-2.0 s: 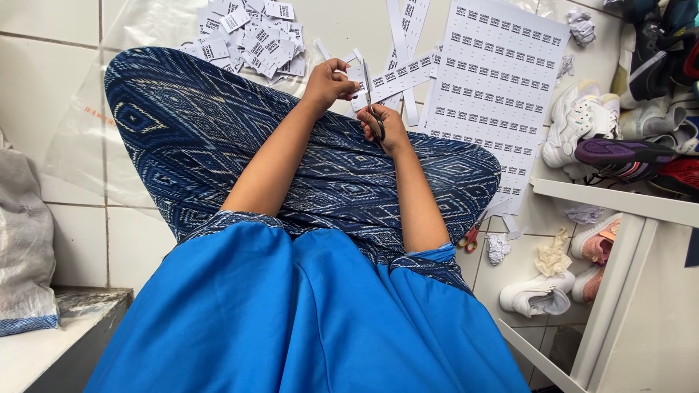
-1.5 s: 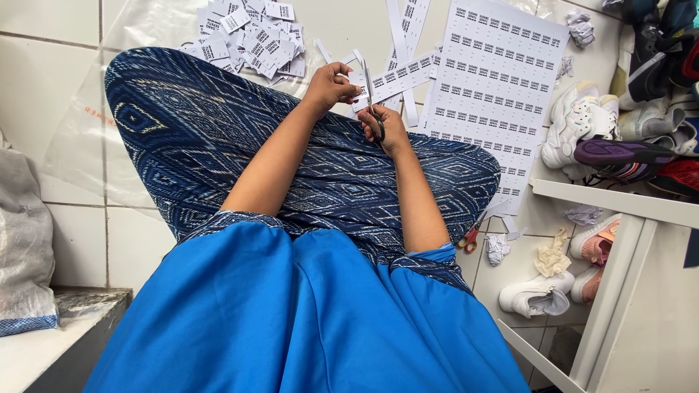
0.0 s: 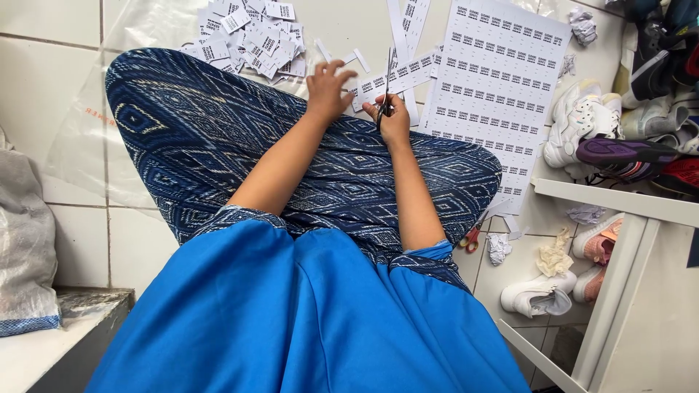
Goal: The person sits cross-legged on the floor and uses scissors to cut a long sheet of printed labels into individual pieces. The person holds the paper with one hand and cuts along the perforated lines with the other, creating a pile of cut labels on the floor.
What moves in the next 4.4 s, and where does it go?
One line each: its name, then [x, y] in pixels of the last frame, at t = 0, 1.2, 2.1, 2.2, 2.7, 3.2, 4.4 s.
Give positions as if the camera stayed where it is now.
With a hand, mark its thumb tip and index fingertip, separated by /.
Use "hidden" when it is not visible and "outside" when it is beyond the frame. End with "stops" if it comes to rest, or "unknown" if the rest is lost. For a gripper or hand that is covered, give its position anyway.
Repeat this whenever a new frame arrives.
black-handled scissors: [386, 100] [367, 105] [366, 117] [368, 117] [367, 114] [368, 109] [370, 106]
printed label strip: [398, 79] [396, 78] [386, 67] [386, 66] [387, 61] [391, 72] [392, 74]
left hand: [354, 94]/[357, 76] [351, 104]/[354, 87] [344, 82]/[345, 56] [343, 78]/[343, 55] [347, 76]/[344, 53] [356, 82]/[352, 61] [359, 84]/[354, 63]
right hand: [362, 104]/[377, 102] [357, 119]/[363, 111] [348, 129]/[359, 127] [350, 126]/[359, 126] [354, 118]/[355, 119] [357, 111]/[354, 113] [361, 109]/[354, 108]

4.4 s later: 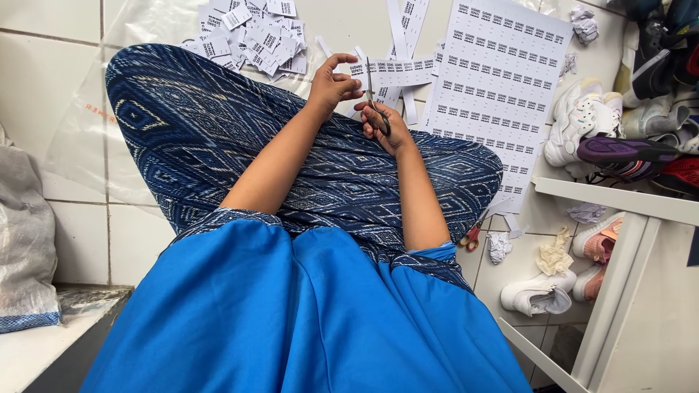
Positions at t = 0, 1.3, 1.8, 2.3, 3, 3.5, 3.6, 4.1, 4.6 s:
black-handled scissors: [371, 105] [372, 105] [373, 105] [374, 108] [374, 106] [374, 104] [374, 104] [378, 103] [388, 102]
small cut label: hidden hidden hidden hidden hidden [364, 85] [363, 85] [334, 60] hidden
left hand: [360, 83]/[356, 62] [361, 82]/[357, 61] [363, 86]/[360, 65] [363, 86]/[359, 65] [365, 90]/[362, 70] [366, 94]/[363, 73] [366, 93]/[363, 74] [333, 69]/[330, 47] [336, 71]/[325, 48]
right hand: [363, 108]/[355, 107] [360, 108]/[357, 111] [361, 106]/[357, 110] [359, 108]/[358, 112] [360, 107]/[361, 113] [361, 105]/[360, 110] [361, 106]/[360, 108] [361, 106]/[364, 105] [369, 101]/[374, 101]

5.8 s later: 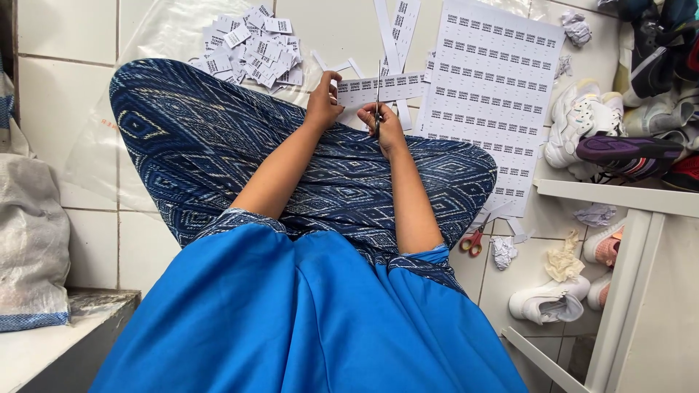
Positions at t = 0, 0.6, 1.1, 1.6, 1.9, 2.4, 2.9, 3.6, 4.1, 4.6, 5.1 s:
black-handled scissors: [378, 110] [376, 111] [376, 114] [382, 114] [387, 113] [381, 119] [386, 116] [369, 117] [365, 128] [364, 121] [365, 118]
printed label strip: [382, 88] [381, 92] [381, 90] [379, 90] [378, 91] [378, 90] [379, 87] [376, 82] [372, 69] [378, 75] [373, 60]
left hand: [339, 109]/[340, 79] [342, 113]/[337, 89] [340, 112]/[340, 84] [340, 107]/[340, 82] [339, 105]/[340, 83] [338, 101]/[335, 75] [342, 98]/[336, 79] [334, 92]/[333, 77] [332, 82]/[328, 67] [344, 89]/[338, 73] [342, 77]/[333, 62]
right hand: [356, 108]/[363, 108] [353, 112]/[362, 110] [354, 112]/[363, 110] [363, 112]/[369, 111] [369, 111]/[373, 106] [365, 119]/[368, 111] [371, 116]/[375, 105] [357, 133]/[360, 115] [349, 142]/[362, 136] [352, 125]/[352, 127] [354, 124]/[352, 122]

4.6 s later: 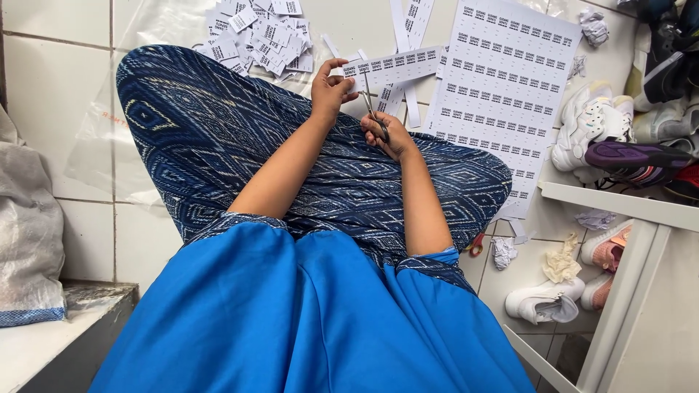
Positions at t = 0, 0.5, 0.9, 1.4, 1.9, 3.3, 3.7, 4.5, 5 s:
printed label strip: [391, 69] [387, 53] [411, 72] [404, 76] [404, 79] stops
left hand: [353, 81]/[347, 64] [352, 69]/[344, 52] [362, 82]/[357, 65] [365, 88]/[360, 69] stops

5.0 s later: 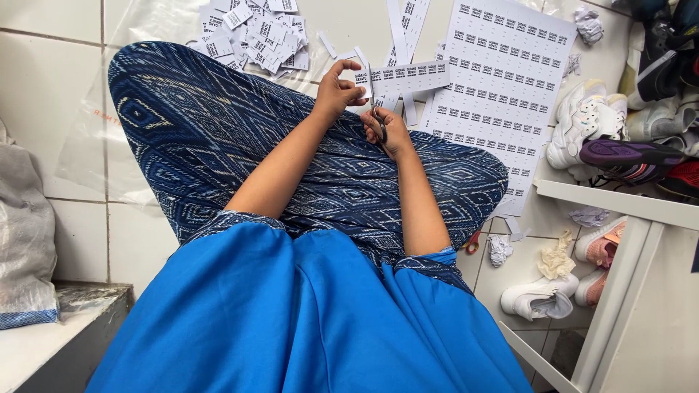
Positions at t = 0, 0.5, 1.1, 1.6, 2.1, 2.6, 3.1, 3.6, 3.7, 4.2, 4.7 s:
black-handled scissors: [374, 111] [375, 111] [376, 109] [376, 109] [376, 109] [376, 109] [380, 106] [391, 109] [395, 107] [394, 108] [387, 111]
small cut label: hidden hidden hidden hidden [366, 91] [366, 91] [348, 72] hidden hidden hidden hidden
left hand: [364, 89]/[360, 71] [365, 91]/[361, 73] [368, 95]/[364, 78] [368, 95]/[363, 78] [370, 98]/[364, 81] [369, 98]/[362, 81] [348, 81]/[344, 60] [333, 69]/[316, 45] [355, 88]/[350, 64] [360, 115]/[359, 89] [351, 101]/[356, 73]
right hand: [360, 115]/[365, 119] [361, 113]/[364, 117] [362, 111]/[363, 115] [361, 112]/[362, 114] [363, 110]/[364, 115] [361, 112]/[364, 118] [365, 110]/[367, 112] [373, 104]/[378, 105] [377, 101]/[383, 103] [376, 102]/[382, 104] [368, 108]/[375, 109]

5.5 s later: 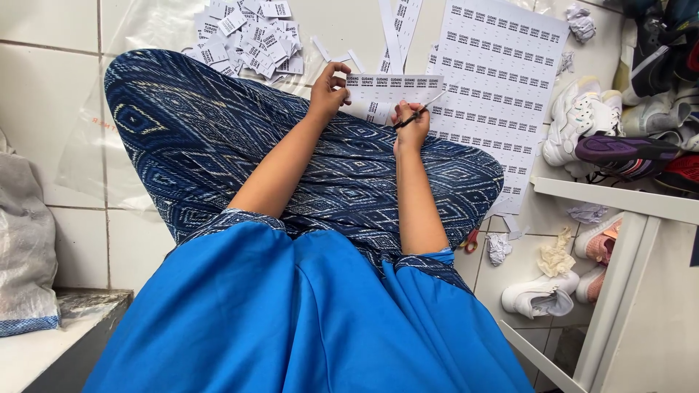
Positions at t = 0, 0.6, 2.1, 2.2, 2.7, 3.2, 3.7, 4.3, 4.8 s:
black-handled scissors: [416, 115] [420, 113] [375, 108] [380, 104] [409, 88] [410, 68] [415, 55] [419, 94] [372, 132]
printed label strip: [394, 88] [395, 95] [345, 36] [347, 35] [382, 60] [383, 74] [382, 84] [388, 73] [378, 67]
left hand: [344, 94]/[349, 74] [348, 94]/[351, 75] [321, 73]/[316, 59] [322, 73]/[316, 59] [338, 76]/[338, 62] [337, 78]/[338, 64] [341, 83]/[344, 70] [338, 78]/[340, 66] [333, 74]/[334, 63]
right hand: [404, 101]/[412, 105] [402, 109]/[415, 106] [368, 129]/[373, 119] [372, 124]/[377, 113] [392, 105]/[406, 90] [433, 93]/[419, 64] [438, 69]/[423, 48] [394, 105]/[415, 97] [350, 137]/[368, 134]

